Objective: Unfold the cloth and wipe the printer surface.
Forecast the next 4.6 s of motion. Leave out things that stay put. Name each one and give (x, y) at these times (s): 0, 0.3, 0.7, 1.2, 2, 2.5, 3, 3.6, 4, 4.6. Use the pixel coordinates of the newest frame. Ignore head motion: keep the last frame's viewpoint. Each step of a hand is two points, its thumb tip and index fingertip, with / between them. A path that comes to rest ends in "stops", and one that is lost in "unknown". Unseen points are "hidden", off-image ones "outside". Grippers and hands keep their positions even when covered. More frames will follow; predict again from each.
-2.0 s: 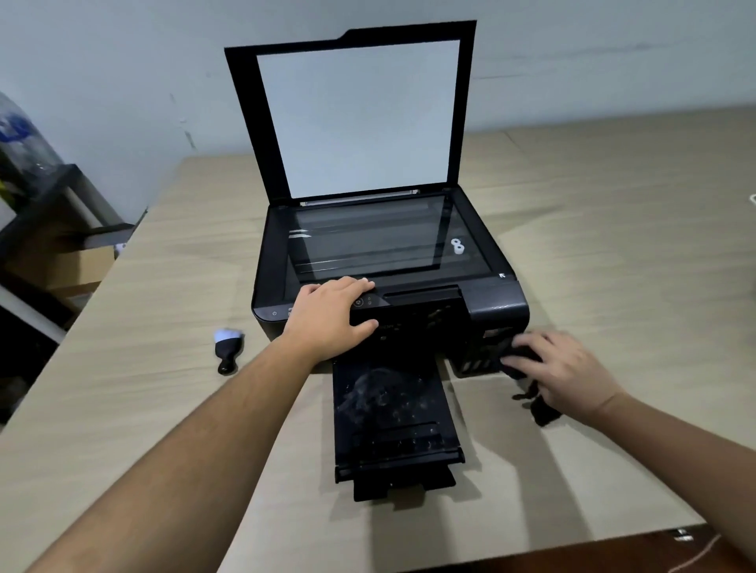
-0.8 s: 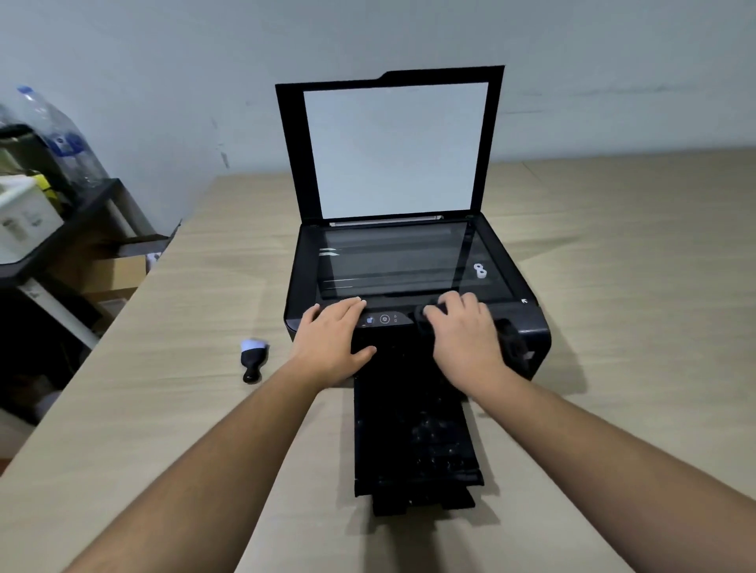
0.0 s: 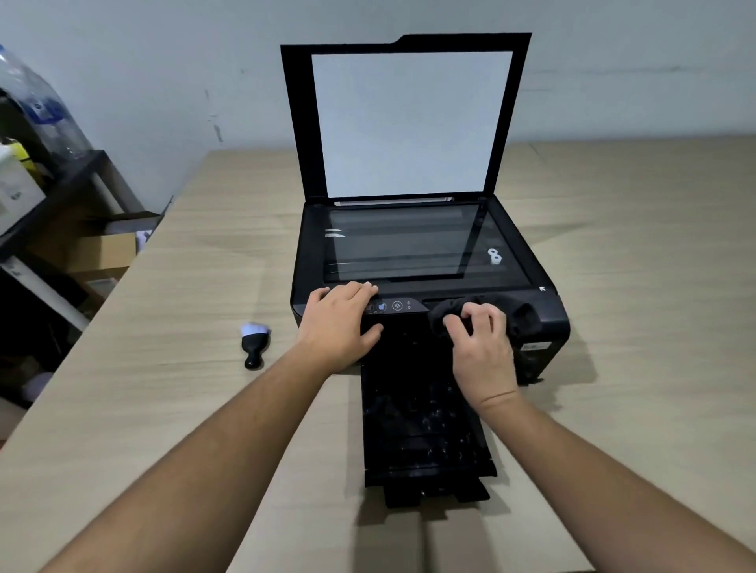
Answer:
black cleaning cloth: (484, 319) (472, 336) (473, 326) (468, 331) (469, 326) (428, 331) (424, 338) (408, 338) (416, 342) (365, 342)
left hand: (381, 319)/(376, 279) (378, 321)/(376, 278) (376, 323)/(378, 279) (374, 325)/(378, 279) (372, 326)/(378, 277) (372, 325)/(378, 281) (363, 327)/(374, 281) (317, 326)/(314, 284) (300, 330)/(300, 285) (261, 322)/(300, 295)
right hand: (474, 335)/(454, 320) (454, 359)/(465, 333) (464, 330)/(492, 307) (461, 333)/(487, 316) (469, 324)/(495, 310) (431, 326)/(445, 301) (428, 346)/(437, 329) (410, 334)/(394, 321) (422, 333)/(399, 326) (348, 353)/(336, 351)

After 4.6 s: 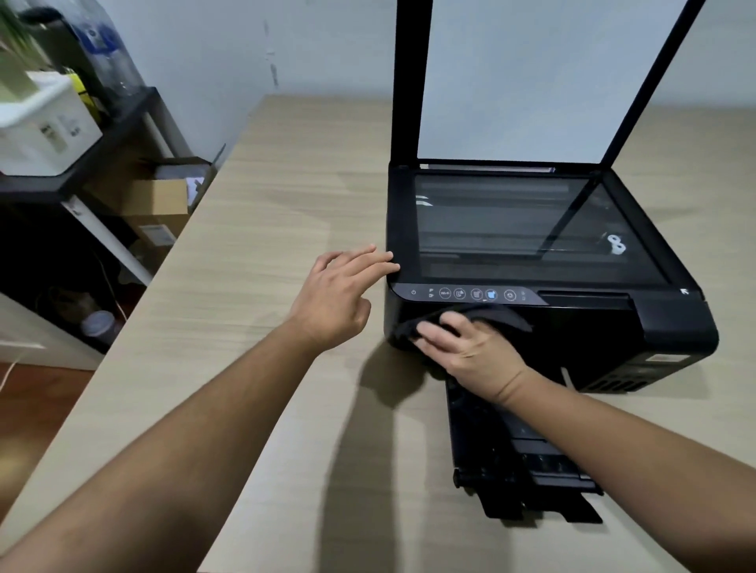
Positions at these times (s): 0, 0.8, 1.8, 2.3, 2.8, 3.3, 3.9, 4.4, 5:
black cleaning cloth: (461, 331) (401, 327) (423, 308) (528, 323) (545, 389) (525, 393) (515, 416) (562, 419) (545, 399)
left hand: (355, 299)/(393, 271) (328, 255)/(395, 235) (331, 266)/(390, 238) (327, 276)/(390, 238) (392, 376)/(398, 371) (446, 405)/(457, 406) (447, 407)/(459, 407) (449, 404)/(459, 408) (451, 416)/(469, 414)
right hand: (442, 341)/(425, 336) (405, 337)/(399, 326) (427, 354)/(398, 308) (513, 345)/(493, 343) (541, 395)/(518, 364) (510, 392)/(492, 364) (483, 435)/(457, 394) (533, 422)/(534, 381) (506, 371)/(509, 360)

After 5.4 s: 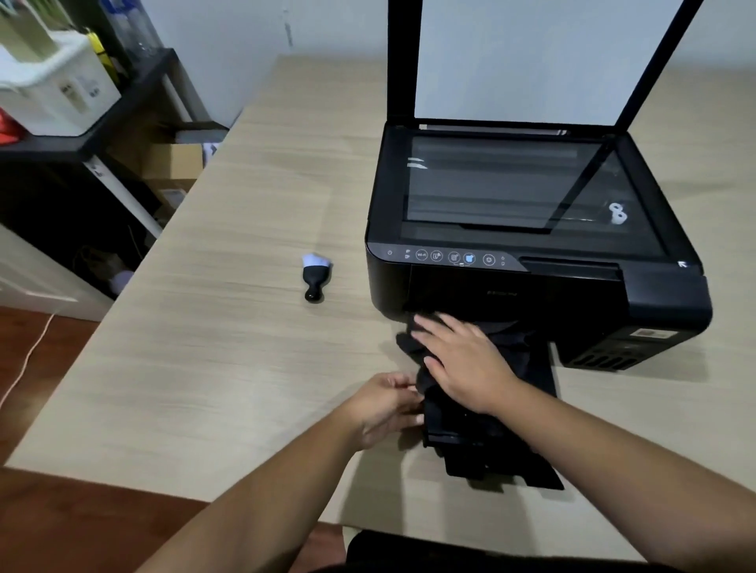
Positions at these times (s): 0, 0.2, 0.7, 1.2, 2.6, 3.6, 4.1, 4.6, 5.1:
black cleaning cloth: (467, 372) (476, 367) (475, 366) (493, 369) (526, 404) (501, 403) (491, 387) (496, 410) (522, 412)
left hand: (425, 400)/(436, 387) (418, 409)/(433, 383) (402, 390)/(420, 372) (402, 350)/(440, 369) (418, 369)/(444, 387) (415, 369)/(443, 380) (377, 348)/(439, 377) (390, 340)/(435, 379) (428, 396)/(448, 402)
right hand: (424, 357)/(410, 332) (436, 369)/(424, 350) (435, 353)/(418, 332) (441, 368)/(439, 347) (506, 432)/(482, 411) (465, 387)/(454, 361) (442, 420)/(414, 401) (469, 448)/(429, 435) (480, 436)/(443, 402)

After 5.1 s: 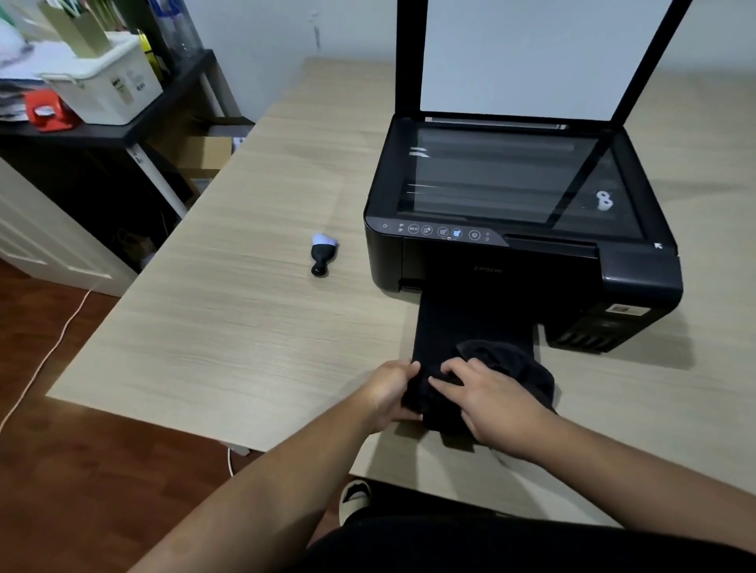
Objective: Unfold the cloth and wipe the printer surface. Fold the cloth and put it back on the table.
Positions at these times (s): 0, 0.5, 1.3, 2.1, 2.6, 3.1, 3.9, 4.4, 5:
black cleaning cloth: (499, 378) (529, 400) (523, 390) (604, 431) (386, 295) (288, 330) (201, 279) (128, 178) (213, 374)
left hand: (416, 363)/(435, 371) (415, 363)/(433, 371) (418, 366)/(423, 369) (419, 361)/(424, 359) (393, 319)/(386, 293) (191, 279)/(192, 287) (164, 242)/(142, 239) outside (120, 413)/(118, 418)
right hand: (458, 398)/(428, 367) (516, 422)/(497, 423) (519, 384)/(505, 365) (559, 382)/(571, 403) (382, 305)/(362, 248) (309, 277)/(300, 274) (267, 260)/(264, 258) (210, 116)/(217, 125) (281, 403)/(268, 411)

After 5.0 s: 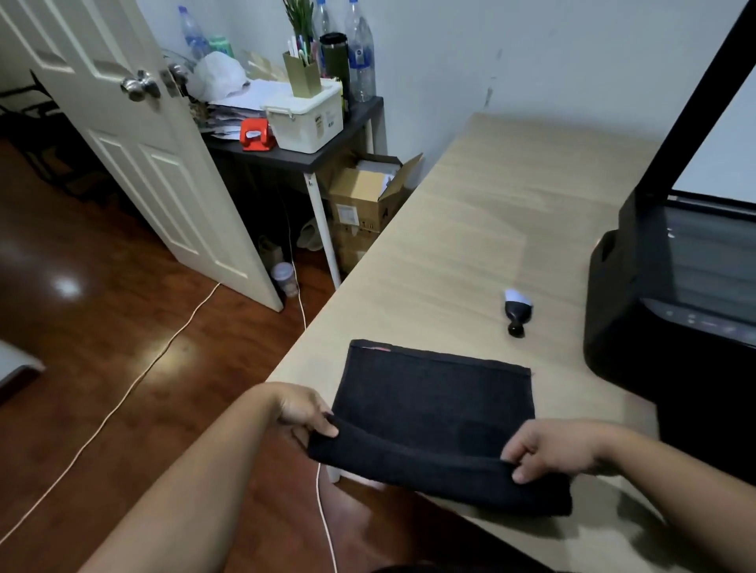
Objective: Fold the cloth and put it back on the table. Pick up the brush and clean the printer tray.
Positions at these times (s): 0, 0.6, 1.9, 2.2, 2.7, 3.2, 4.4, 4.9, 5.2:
black cleaning cloth: (435, 425) (447, 399) (385, 390) (393, 382) (442, 287) (441, 285) (445, 290) stops
small black brush with pale blue bristles: (517, 312) (517, 312) (517, 312) (517, 312) (517, 312) (517, 312) outside (722, 489) (697, 518)
left hand: (331, 437)/(330, 442) (399, 350)/(382, 324) (366, 363)/(333, 367) (375, 353)/(358, 354) (426, 275)/(406, 260) (441, 307)/(435, 290) (645, 458)/(641, 452) (656, 493)/(685, 498) (655, 501)/(693, 500)
right hand: (517, 483)/(511, 490) (526, 392)/(527, 390) (415, 367)/(422, 371) (429, 358)/(435, 371) (474, 278)/(482, 278) (457, 314)/(461, 292) outside (746, 497)/(735, 485) (729, 511)/(709, 495)

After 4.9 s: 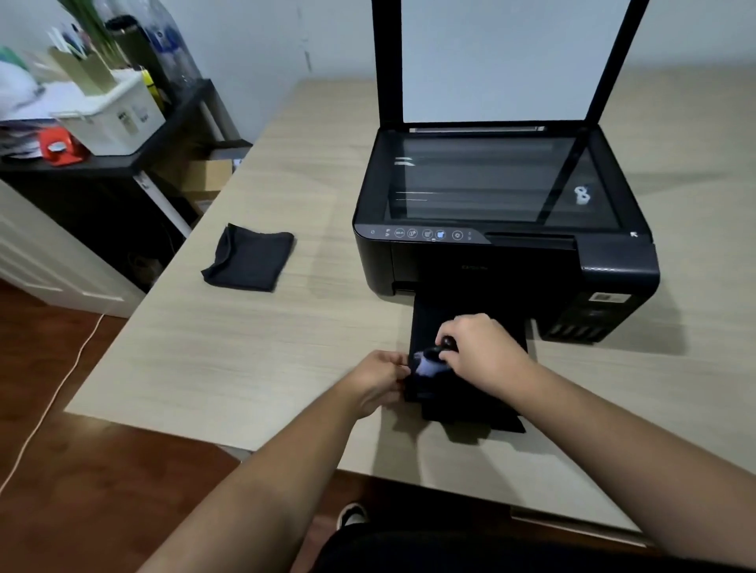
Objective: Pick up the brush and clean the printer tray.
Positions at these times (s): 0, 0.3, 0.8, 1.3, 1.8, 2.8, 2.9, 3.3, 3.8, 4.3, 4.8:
small black brush with pale blue bristles: (437, 357) (416, 385) (439, 385) (436, 371) (430, 373) (459, 393) (489, 358) (503, 389) (503, 390) (506, 365) (431, 345)
left hand: (405, 376)/(419, 373) (402, 383)/(420, 372) (414, 375)/(407, 373) (413, 373)/(409, 371) (414, 376)/(414, 375) (422, 378)/(423, 381) (426, 384)/(432, 381) (427, 383)/(434, 381) (428, 383)/(435, 379) (428, 382)/(434, 378) (395, 349)/(422, 371)
right hand: (435, 357)/(433, 351) (419, 371)/(414, 365) (456, 422)/(448, 401) (458, 415)/(447, 390) (427, 379)/(425, 371) (462, 383)/(454, 376) (488, 354)/(483, 345) (501, 376)/(507, 377) (509, 371)/(515, 379) (507, 355)/(506, 352) (429, 345)/(427, 340)

